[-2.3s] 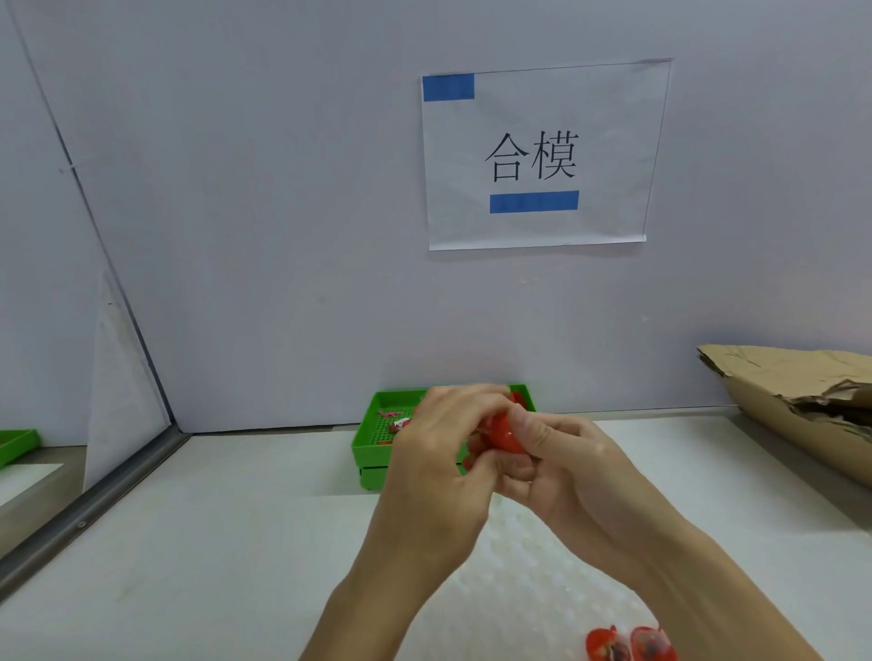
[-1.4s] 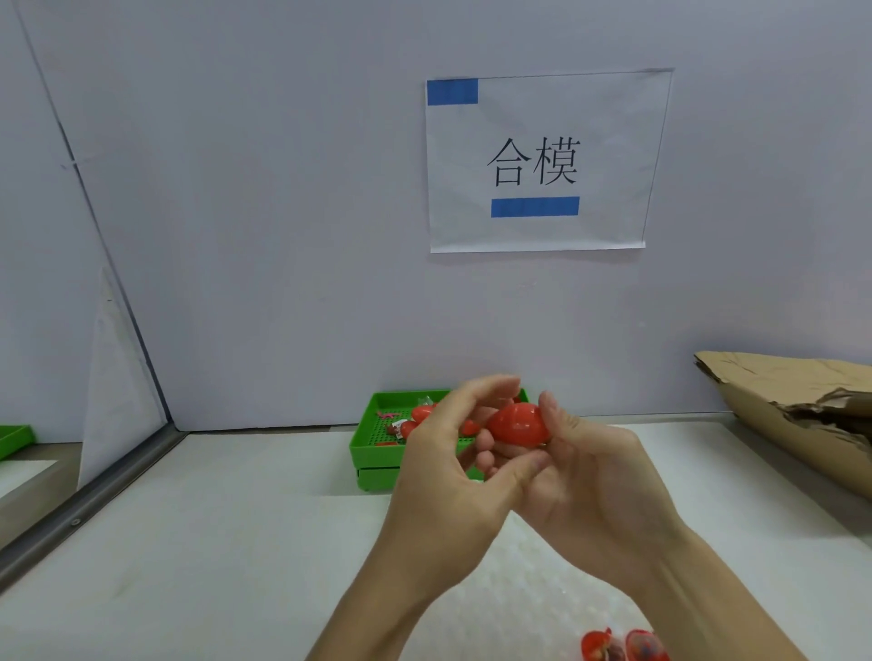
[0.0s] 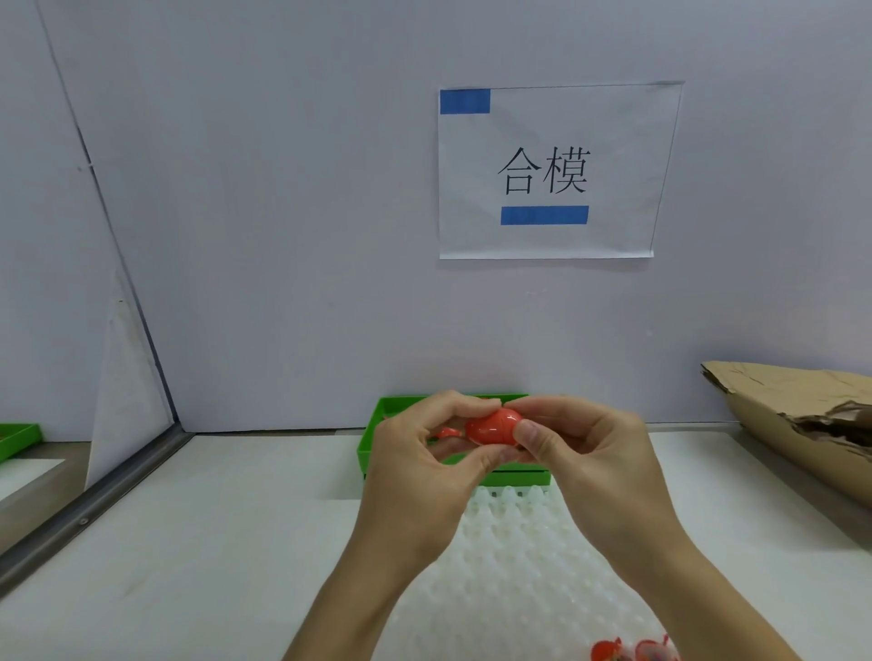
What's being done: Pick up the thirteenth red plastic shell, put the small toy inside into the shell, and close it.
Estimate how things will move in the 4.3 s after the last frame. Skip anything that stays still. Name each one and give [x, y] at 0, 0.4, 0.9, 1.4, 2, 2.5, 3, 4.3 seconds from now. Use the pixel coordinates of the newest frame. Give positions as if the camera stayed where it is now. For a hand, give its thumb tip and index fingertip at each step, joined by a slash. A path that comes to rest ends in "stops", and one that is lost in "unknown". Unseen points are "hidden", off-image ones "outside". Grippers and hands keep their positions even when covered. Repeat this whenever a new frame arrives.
red plastic egg shell with toy: [495, 427] [493, 428] [499, 444] [495, 437] [483, 427] [425, 442] [457, 409] [469, 389]
left hand: [519, 448]/[509, 407] [519, 448]/[506, 405] [509, 465]/[515, 422] [526, 451]/[515, 415] [510, 441]/[501, 411] [449, 428]/[451, 426] [478, 403]/[452, 410] [485, 385]/[483, 382]
right hand: [518, 421]/[504, 404] [517, 424]/[504, 405] [509, 442]/[505, 434] [513, 431]/[501, 420] [505, 432]/[489, 415] [580, 455]/[573, 426] [749, 525]/[726, 512] [732, 518]/[712, 513]

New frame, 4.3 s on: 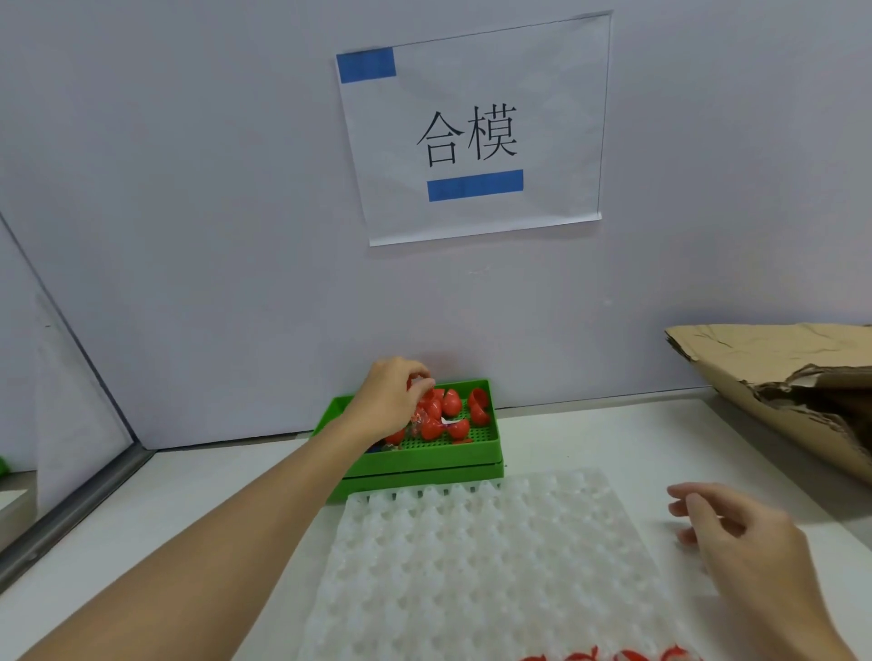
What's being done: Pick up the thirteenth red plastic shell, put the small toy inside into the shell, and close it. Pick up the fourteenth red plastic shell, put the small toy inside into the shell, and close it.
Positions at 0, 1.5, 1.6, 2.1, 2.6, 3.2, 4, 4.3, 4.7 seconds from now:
red plastic egg shell with toy: [534, 658] [534, 658] [534, 658] [534, 658] outside [513, 609] [431, 574] [444, 572] [452, 562]
left hand: [430, 377]/[430, 373] [295, 564]/[253, 615] [316, 548]/[275, 614] outside/[558, 610] outside/[537, 637] [503, 643]/[488, 616] [418, 605]/[387, 604] [435, 604]/[406, 598] [444, 605]/[412, 583]
right hand: [690, 499]/[665, 498] [665, 523]/[688, 573] [664, 518]/[686, 574] [668, 524]/[684, 569] [680, 533]/[690, 587] [677, 519]/[673, 567] [451, 590]/[438, 554] [481, 596]/[467, 565] [493, 580]/[475, 553]

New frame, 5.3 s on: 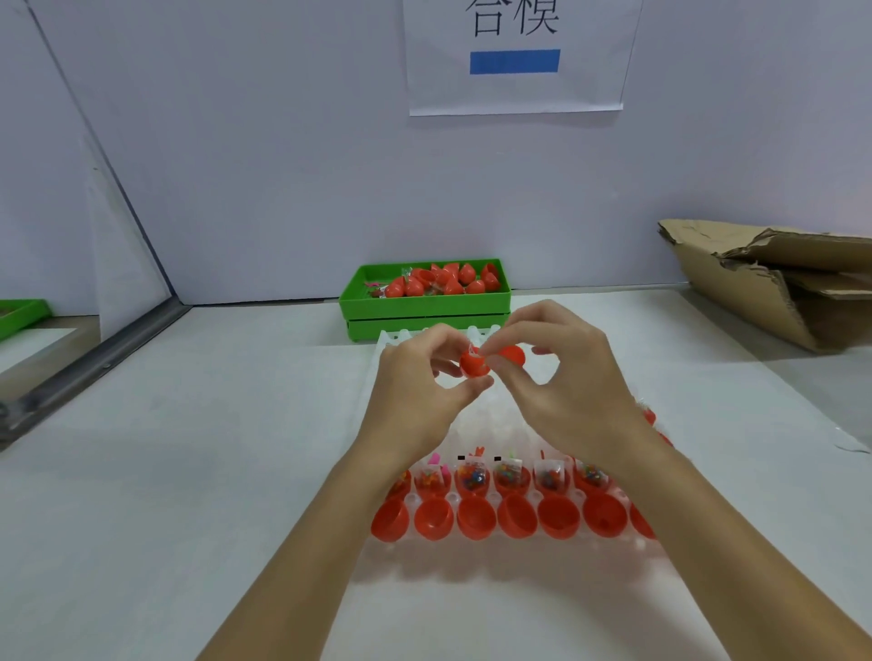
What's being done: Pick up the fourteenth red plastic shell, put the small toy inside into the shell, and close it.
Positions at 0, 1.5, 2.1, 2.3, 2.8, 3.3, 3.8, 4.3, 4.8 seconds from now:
red plastic egg shell with toy: [489, 360] [497, 360] [499, 366] [499, 367] [497, 362] [496, 351] [507, 333] [496, 342] [499, 341]
left hand: [494, 373]/[479, 352] [496, 376]/[487, 350] [498, 378]/[492, 355] [502, 378]/[490, 350] [501, 374]/[486, 348] [498, 366]/[476, 339] [492, 340]/[483, 322] [468, 331]/[471, 326] [470, 337]/[473, 336]
right hand: [492, 360]/[481, 351] [512, 358]/[482, 351] [494, 359]/[487, 354] [491, 359]/[489, 356] [514, 334]/[505, 337] [521, 344]/[507, 331] [542, 327]/[518, 321] [523, 335]/[510, 324] [522, 335]/[510, 315]

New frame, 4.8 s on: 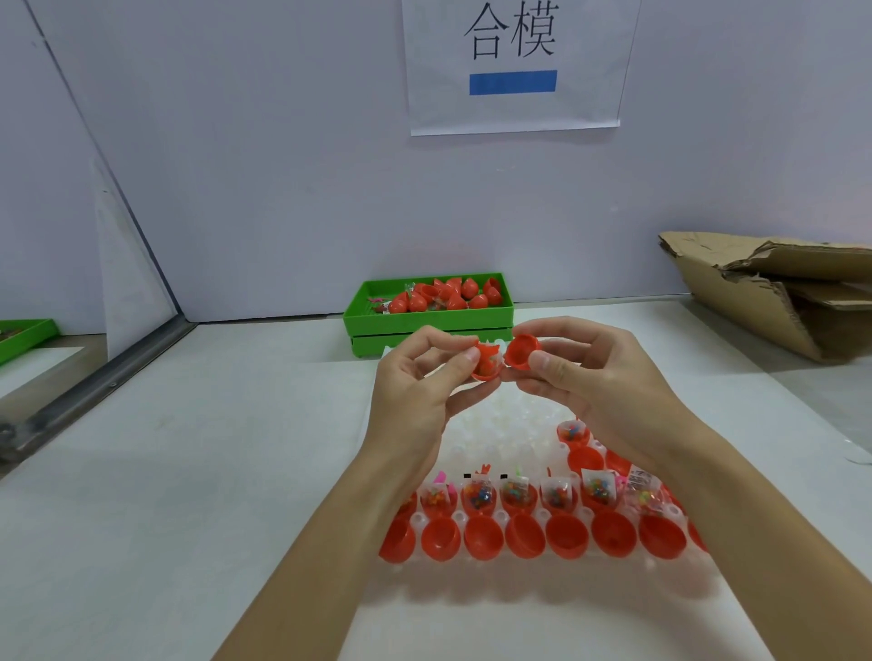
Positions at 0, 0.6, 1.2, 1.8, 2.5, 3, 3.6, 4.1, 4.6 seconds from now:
left hand: [474, 354]/[477, 353] [476, 354]/[484, 343] [482, 354]/[505, 347] [485, 351]/[495, 337] [486, 358]/[495, 362] [496, 355]/[504, 342] [506, 359]/[495, 359] [497, 356]/[493, 358] [505, 360]/[503, 337]
right hand: [526, 352]/[513, 332] [536, 353]/[510, 324] [545, 347]/[518, 326] [545, 346]/[520, 320] [541, 345]/[513, 318] [546, 342]/[521, 313] [528, 356]/[509, 318] [528, 353]/[511, 316] [515, 366]/[520, 333]

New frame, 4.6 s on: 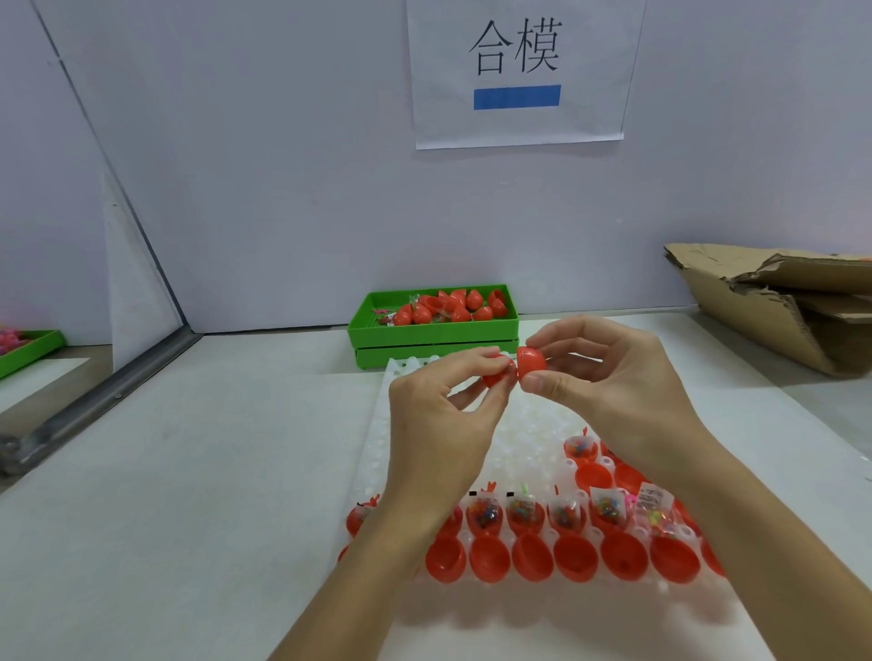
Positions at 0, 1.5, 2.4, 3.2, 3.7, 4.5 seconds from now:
red plastic egg shell with toy: [516, 367] [525, 359] [524, 368] [528, 367] stops
left hand: [511, 375]/[509, 351] [527, 387]/[530, 335] [514, 385]/[525, 333] [526, 381]/[536, 335] [516, 354]/[537, 336] [521, 358]/[534, 340]
right hand: [522, 382]/[526, 348] [530, 378]/[542, 340] [531, 389]/[536, 361] [532, 381]/[543, 354] [539, 369]/[526, 350] [545, 368]/[529, 337]

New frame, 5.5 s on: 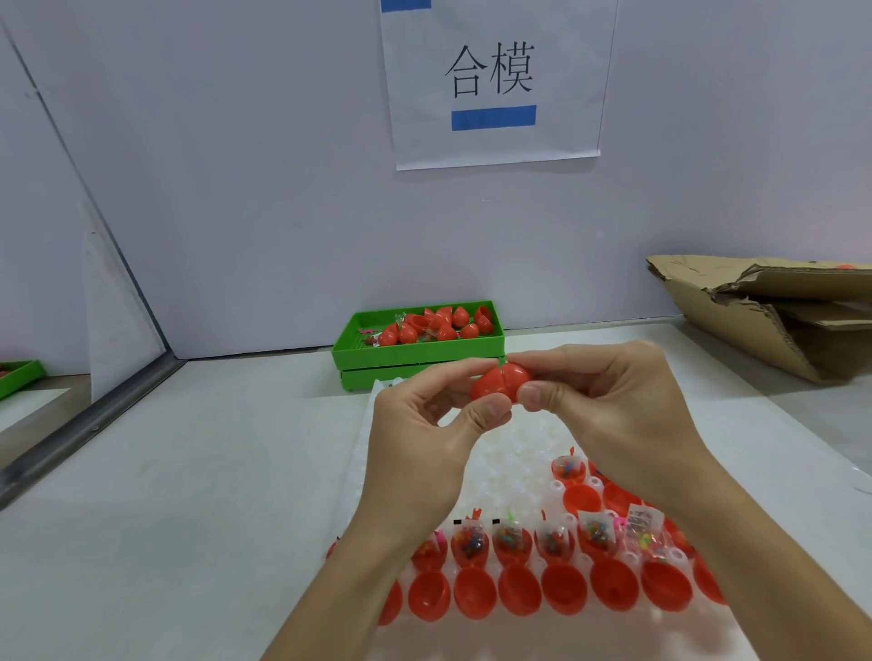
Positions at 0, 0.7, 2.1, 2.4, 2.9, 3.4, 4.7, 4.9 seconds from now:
red plastic egg shell with toy: [501, 384] [505, 391] [494, 379] [497, 379] [492, 392] [490, 400] [495, 385] [496, 388]
left hand: [512, 398]/[501, 357] [510, 399]/[508, 360] [515, 399]/[493, 358] [515, 404]/[499, 356] [500, 408]/[494, 346] [472, 409]/[490, 361] [484, 377]/[492, 373] [486, 376]/[498, 373]
right hand: [514, 390]/[506, 357] [517, 399]/[508, 366] [519, 385]/[515, 348] [512, 380]/[516, 349] [507, 389]/[500, 363] [498, 396]/[491, 380] [506, 387]/[499, 361] [506, 390]/[498, 364]

